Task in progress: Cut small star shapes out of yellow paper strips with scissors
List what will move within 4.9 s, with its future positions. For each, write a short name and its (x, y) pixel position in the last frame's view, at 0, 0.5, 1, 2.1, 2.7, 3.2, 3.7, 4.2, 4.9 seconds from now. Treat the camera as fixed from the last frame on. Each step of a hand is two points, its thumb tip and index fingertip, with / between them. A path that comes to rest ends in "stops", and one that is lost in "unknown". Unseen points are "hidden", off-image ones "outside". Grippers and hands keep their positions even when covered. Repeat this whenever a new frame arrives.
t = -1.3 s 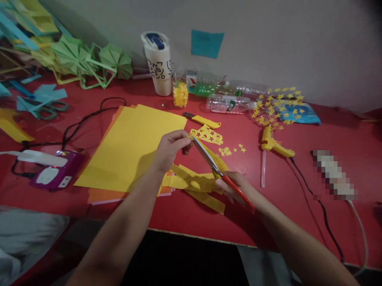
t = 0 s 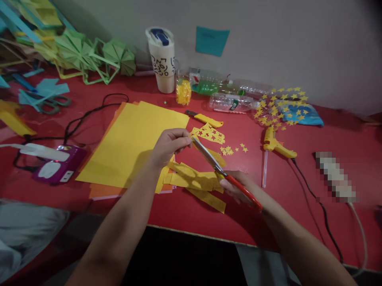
red-handled scissors: (223, 172) (223, 172) (223, 173) (223, 172) (222, 171) (220, 171) (218, 171) (220, 171) (242, 153)
yellow paper strip with traced stars: (212, 157) (211, 158) (211, 158) (216, 140) (215, 138) (211, 134) (208, 134) (203, 142) (219, 165)
left hand: (192, 141)/(188, 147) (189, 143)/(186, 148) (190, 140)/(188, 148) (195, 140)/(192, 151) (196, 139)/(194, 152) (196, 139)/(195, 151) (195, 140)/(193, 152) (195, 141)/(194, 153) (212, 153)/(202, 160)
right hand: (212, 183)/(228, 189) (213, 184)/(230, 190) (214, 183)/(229, 190) (219, 181)/(226, 188) (218, 180)/(226, 188) (210, 177)/(223, 187) (207, 180)/(222, 187) (208, 181)/(223, 187) (220, 168)/(232, 168)

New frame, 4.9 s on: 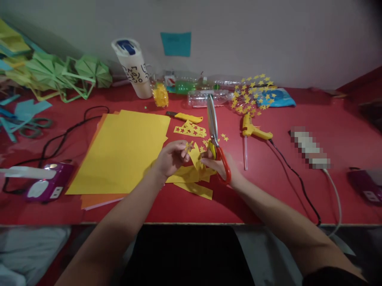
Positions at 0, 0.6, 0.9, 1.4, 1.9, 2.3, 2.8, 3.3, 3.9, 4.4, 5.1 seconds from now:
red-handled scissors: (215, 143) (245, 130) (242, 132) (222, 138) (223, 142) (223, 142) (203, 158) stops
yellow paper strip with traced stars: (196, 156) (215, 141) (212, 141) (196, 149) (189, 152) (182, 151) (152, 139) (152, 138) (155, 143) (155, 142) (153, 140)
small yellow paper star: (189, 147) (203, 144) hidden hidden hidden hidden hidden hidden hidden hidden hidden
left hand: (187, 147)/(180, 155) (202, 145)/(195, 149) (196, 148)/(192, 149) (197, 149)/(193, 159) (199, 155)/(195, 169) (196, 151)/(193, 165) (173, 133)/(175, 143) (177, 133)/(178, 148) stops
right hand: (197, 160)/(210, 158) (220, 142)/(229, 143) (218, 143)/(227, 144) (205, 153)/(214, 153) (205, 156)/(214, 155) (203, 153)/(214, 158) (193, 173)/(208, 172) (195, 168)/(210, 171) stops

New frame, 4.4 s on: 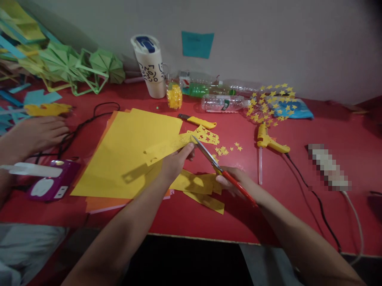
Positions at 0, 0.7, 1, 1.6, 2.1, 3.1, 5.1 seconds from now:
red-handled scissors: (220, 168) (219, 169) (220, 168) (220, 169) (221, 170) (219, 172) (212, 175)
yellow paper strip with traced stars: (169, 147) (168, 145) (168, 144) (168, 144) (166, 145) (169, 159) hidden
right hand: (210, 179)/(225, 183) (208, 179)/(222, 183) (207, 179)/(222, 183) (208, 178)/(222, 183) (210, 179)/(225, 182) (209, 180)/(224, 188) (201, 184)/(212, 191)

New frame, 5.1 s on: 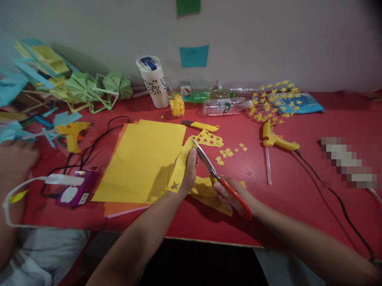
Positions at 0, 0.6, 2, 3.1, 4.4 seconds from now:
yellow paper strip with traced stars: hidden (175, 156) (168, 130) (178, 122) (177, 123)
right hand: (207, 186)/(219, 192) (210, 183)/(224, 191) (211, 181)/(227, 190) stops

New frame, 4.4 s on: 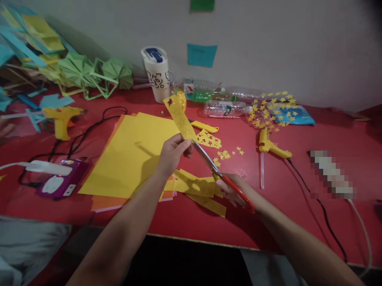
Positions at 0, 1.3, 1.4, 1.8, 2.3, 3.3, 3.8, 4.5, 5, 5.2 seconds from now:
yellow paper strip with traced stars: (180, 119) (171, 141) (171, 141) (171, 141) (179, 122) (190, 119) (194, 125) (206, 123) stops
left hand: (191, 141)/(190, 147) (198, 144)/(193, 155) (199, 144)/(194, 156) (198, 145)/(193, 156) (190, 141)/(188, 149) (187, 143)/(183, 149) (193, 145)/(190, 151) (190, 144)/(187, 149) stops

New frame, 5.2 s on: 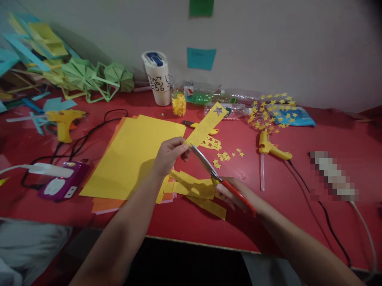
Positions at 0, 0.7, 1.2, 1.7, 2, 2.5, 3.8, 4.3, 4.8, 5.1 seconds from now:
yellow paper strip with traced stars: (207, 126) (206, 125) (203, 127) (189, 125) (191, 128) (191, 128) (208, 129) (210, 129) (213, 140) (213, 143)

